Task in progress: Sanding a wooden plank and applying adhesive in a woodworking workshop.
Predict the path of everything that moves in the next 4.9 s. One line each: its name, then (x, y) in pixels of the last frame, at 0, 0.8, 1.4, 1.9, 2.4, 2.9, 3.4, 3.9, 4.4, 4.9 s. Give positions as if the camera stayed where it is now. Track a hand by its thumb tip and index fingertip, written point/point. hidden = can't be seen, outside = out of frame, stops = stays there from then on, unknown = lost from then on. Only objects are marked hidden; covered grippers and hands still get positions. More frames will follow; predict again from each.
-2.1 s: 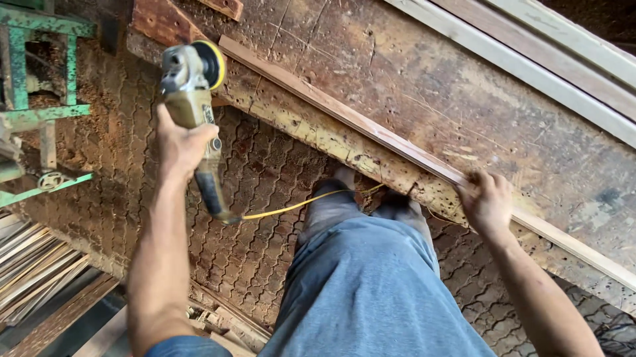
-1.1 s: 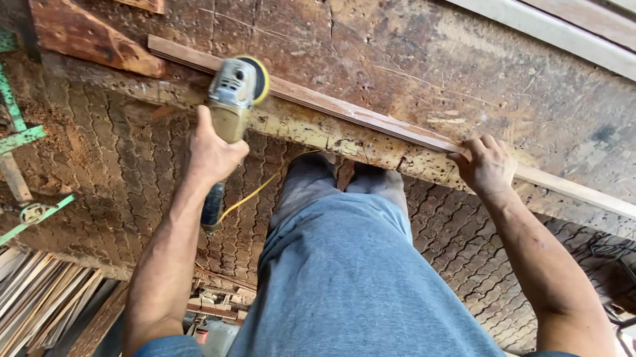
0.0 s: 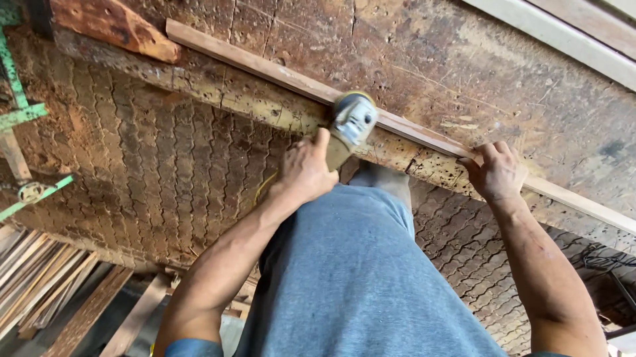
angle grinder with yellow sanding disc: (336, 151) (157, 94) (312, 156) (374, 180) (266, 139) (364, 188) (204, 115) (136, 92) (301, 164) (497, 249)
long thin wooden strip: (452, 148) (453, 151) (440, 142) (439, 142) (444, 143) (446, 143) (453, 145) (457, 146) (449, 141) (431, 138)
left hand: (326, 174)/(320, 135) (177, 114)/(140, 75) (305, 167)/(283, 127) (347, 185)/(338, 148) (271, 156)/(239, 114) (343, 192)/(335, 153) (219, 139)/(190, 96) (161, 113)/(122, 75) (298, 172)/(281, 140) (418, 219)/(402, 194)
right hand: (456, 163)/(475, 153) (455, 165)/(478, 153) (455, 164)/(479, 154) (454, 164)/(478, 153) (455, 164)/(478, 154) (455, 163)/(478, 152) (457, 164)/(478, 153) (458, 165)/(478, 151) (459, 165)/(478, 150) (472, 185)/(488, 163)

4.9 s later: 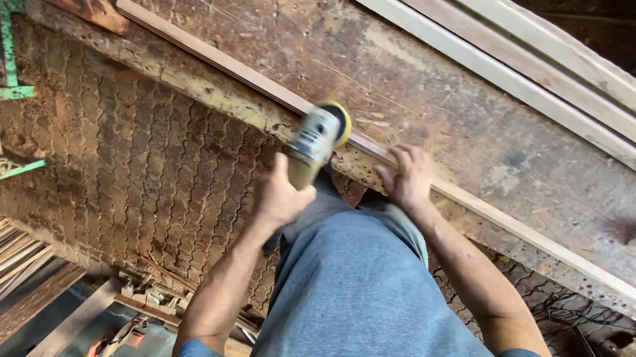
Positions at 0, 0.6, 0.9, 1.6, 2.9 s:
angle grinder with yellow sanding disc: (303, 169) (246, 138) (310, 120) (370, 91) (376, 89)
left hand: (305, 187)/(293, 161) (253, 150)/(259, 124) (293, 115)/(324, 103) (357, 102)/(350, 111) outside
right hand: (370, 170)/(386, 150) (307, 205)/(314, 158) (343, 199)/(349, 186) (495, 218)/(506, 207) outside

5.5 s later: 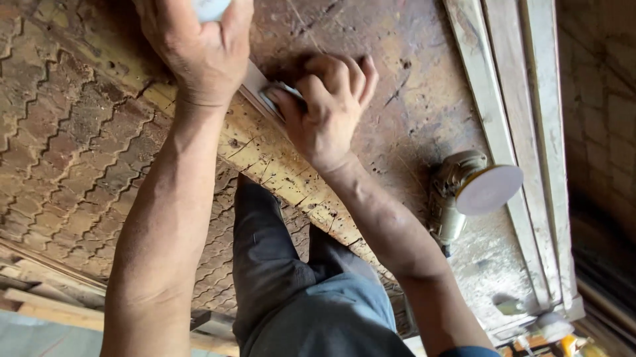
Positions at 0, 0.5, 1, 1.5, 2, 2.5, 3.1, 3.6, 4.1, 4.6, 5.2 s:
long thin wooden strip: (348, 188) (348, 188) (348, 188) (348, 188) (348, 188) (385, 210) (381, 207) (384, 209) (387, 218) (371, 215) (370, 221)
white glue squeeze bottle: hidden hidden (166, 45) outside (231, 264) (276, 259) (296, 255) (309, 264) (323, 278) (361, 280) (393, 274)
small flat metal scraper: (280, 96) (297, 124) (245, 116) (324, 175) (379, 238) (364, 246) (374, 248) (380, 251) (402, 269) (427, 289) (430, 279)
right hand: (276, 95)/(298, 91) (294, 118)/(313, 117) (274, 92)/(297, 87) (290, 122)/(315, 120) (344, 203)/(368, 195) (343, 214)/(366, 195) (345, 215)/(365, 196) (346, 215)/(365, 197) (364, 225)/(381, 225) (381, 262)/(398, 268) (401, 259)/(414, 262)

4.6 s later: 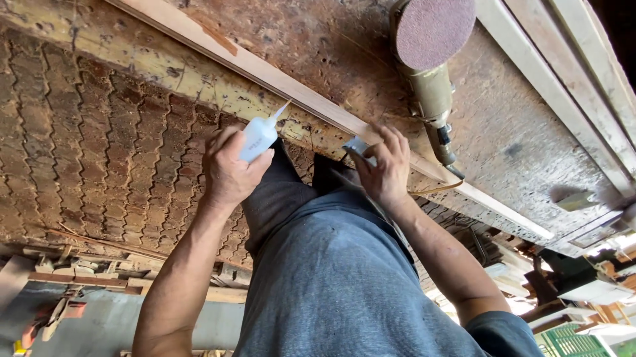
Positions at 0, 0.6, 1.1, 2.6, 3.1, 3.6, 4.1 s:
long thin wooden strip: (366, 132) (373, 139) (370, 140) (579, 332) stops
white glue squeeze bottle: (256, 138) (277, 135) (288, 136) (316, 185) (388, 238) (423, 265) (500, 283)
small flat metal scraper: (357, 149) (380, 156) (378, 157) (373, 211) (372, 255) (324, 272) (417, 263)
left hand: (271, 150)/(251, 144) (285, 145)/(271, 135) (289, 147)/(280, 145) (319, 208)/(319, 185) unknown
right hand: (348, 157)/(366, 158) (384, 158)/(396, 156) (384, 159)/(393, 157) (367, 221)/(373, 217) (368, 265)/(369, 259) (325, 272)/(320, 271) (415, 267)/(413, 265)

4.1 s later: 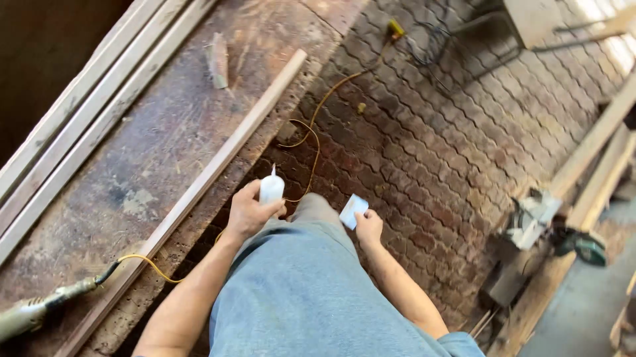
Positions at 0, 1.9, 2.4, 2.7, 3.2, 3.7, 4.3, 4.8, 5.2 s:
angle grinder with yellow sanding disc: (22, 317) (22, 317) (22, 317) (22, 317) (22, 317) (22, 317) outside outside outside
white glue squeeze bottle: (271, 189) outside outside outside outside outside hidden hidden hidden
small flat metal scraper: (353, 211) outside outside outside outside hidden hidden hidden hidden
right hand: (357, 214)/(358, 215) (382, 145)/(382, 148) (397, 152)/(399, 155) (402, 169)/(407, 173) (385, 171)/(389, 166) (219, 278)/(216, 268) (14, 348)/outside outside outside

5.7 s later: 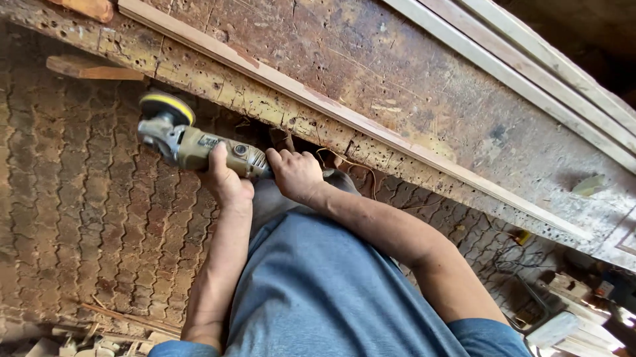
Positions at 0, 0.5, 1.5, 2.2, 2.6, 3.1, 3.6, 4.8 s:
angle grinder with yellow sanding disc: (214, 154) (165, 158) (191, 78) (194, 74) (293, 124) (289, 123) (104, 45) (178, 93)
long thin wooden strip: (373, 129) (373, 129) (383, 137) (382, 140) (379, 137) (378, 133) (381, 138) (364, 114)
left hand: (221, 146)/(201, 142) (180, 153)/(138, 142) (204, 102)/(160, 52) (210, 96)/(168, 54) (298, 146)/(282, 117) (294, 140)/(277, 110) (125, 65)/(84, 26) (194, 118)/(159, 82)
right hand: (279, 170)/(273, 152) (361, 167)/(356, 137) (415, 163)/(429, 152) (415, 164)/(432, 153) (414, 162)/(432, 152) (416, 163)/(433, 151) (417, 164)/(435, 152) (375, 131)/(390, 99)

